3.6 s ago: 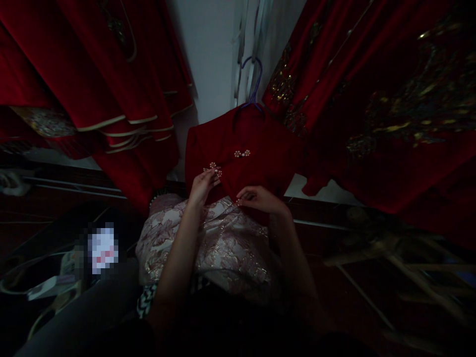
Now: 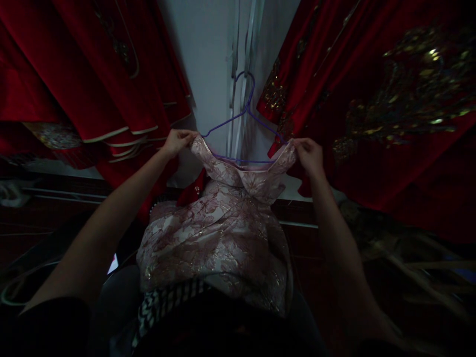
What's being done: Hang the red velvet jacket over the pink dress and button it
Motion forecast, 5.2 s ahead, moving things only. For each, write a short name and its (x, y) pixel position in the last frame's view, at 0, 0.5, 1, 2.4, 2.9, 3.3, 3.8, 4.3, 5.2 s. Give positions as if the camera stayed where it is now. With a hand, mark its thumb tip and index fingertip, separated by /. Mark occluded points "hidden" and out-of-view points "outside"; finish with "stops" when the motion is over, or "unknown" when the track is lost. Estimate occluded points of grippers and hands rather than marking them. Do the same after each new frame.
pink brocade dress: (225, 230) (222, 236) (222, 238) (217, 238) (219, 240) (220, 240) (222, 232) stops
left hand: (197, 134)/(198, 136) (225, 155)/(223, 158) (235, 174)/(235, 176) (236, 172)/(237, 175) (236, 173)/(237, 175) (244, 173)/(245, 175) (192, 144)/(195, 148) (188, 146)/(189, 152) (206, 183)/(205, 184)
right hand: (296, 141)/(293, 143) (281, 164)/(280, 167) (303, 159)/(301, 159) (304, 147)/(303, 146) (314, 155)/(312, 155) (298, 139)/(296, 138) (290, 134)/(287, 135) (291, 133)/(288, 134) (285, 133)/(285, 140)

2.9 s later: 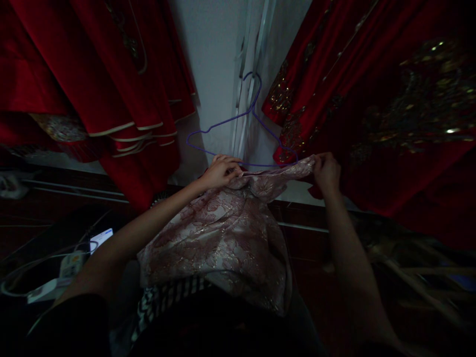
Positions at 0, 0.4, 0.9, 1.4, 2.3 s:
left hand: (240, 172)/(240, 175) (248, 173)/(248, 175) (197, 142)/(200, 146) (193, 144)/(194, 150) (209, 182)/(207, 183)
right hand: (317, 158)/(315, 157) (303, 141)/(300, 140) (295, 136)/(291, 137) (296, 135)/(293, 136) (290, 135)/(289, 142)

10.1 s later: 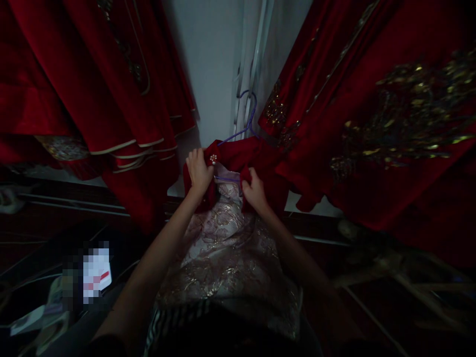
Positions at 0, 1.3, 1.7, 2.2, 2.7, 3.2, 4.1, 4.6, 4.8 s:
red velvet jacket: (242, 162) (241, 165) (239, 168) (238, 170) (240, 170) (240, 173) (240, 180) stops
left hand: (209, 163)/(208, 152) (234, 181)/(231, 177) (234, 180)/(234, 178) (238, 185)/(240, 181) (240, 184)/(241, 184) (246, 190)/(241, 186) (262, 207)/(264, 206) (233, 201)/(227, 204) (235, 204)/(235, 213)
right hand: (249, 179)/(245, 171) (242, 188)/(248, 171) (243, 182)/(242, 173) (245, 180)/(240, 176) (244, 182)/(243, 172) (249, 196)/(254, 180) (271, 202)/(267, 193) (261, 201)/(259, 199) (234, 211)/(237, 199)

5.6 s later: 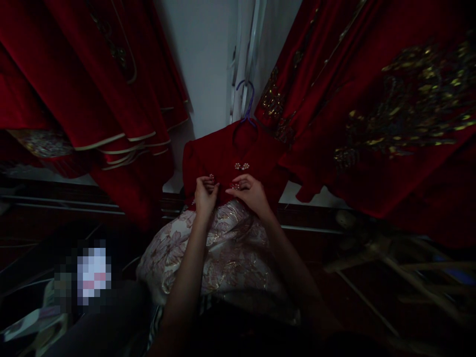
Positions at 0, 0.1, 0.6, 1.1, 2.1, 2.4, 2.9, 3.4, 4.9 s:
left hand: (218, 184)/(210, 180) (215, 183)/(209, 179) (216, 187)/(208, 179) (213, 184)/(212, 180) (205, 201)/(207, 196) (192, 188)/(195, 180) (214, 195)/(216, 190) (228, 201)/(225, 194) (230, 207)/(229, 207)
right hand: (228, 191)/(234, 183) (223, 187)/(227, 181) (221, 184)/(221, 180) (219, 182)/(217, 180) (242, 203)/(239, 197) (241, 205)/(239, 200) (244, 199)/(245, 193) (247, 205)/(246, 200) (235, 202)/(235, 200)

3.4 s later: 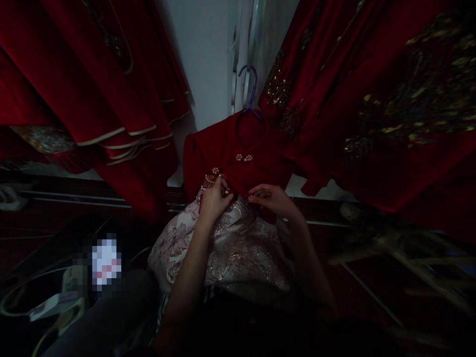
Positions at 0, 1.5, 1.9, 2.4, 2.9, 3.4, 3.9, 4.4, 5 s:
left hand: (231, 195)/(228, 188) (232, 201)/(231, 201) (227, 199)/(229, 199) (237, 204)/(235, 198) (237, 202)/(236, 198) (240, 198)/(235, 197) (216, 176)/(217, 175) (222, 176)/(223, 177) (249, 161)/(247, 159)
right hand: (250, 199)/(249, 194) (238, 196)/(238, 194) (242, 195)/(241, 193) (250, 193)/(248, 190) (241, 200)/(241, 196) (242, 201)/(242, 197) (246, 208)/(246, 204) (251, 208)/(250, 204) (264, 215)/(260, 211)

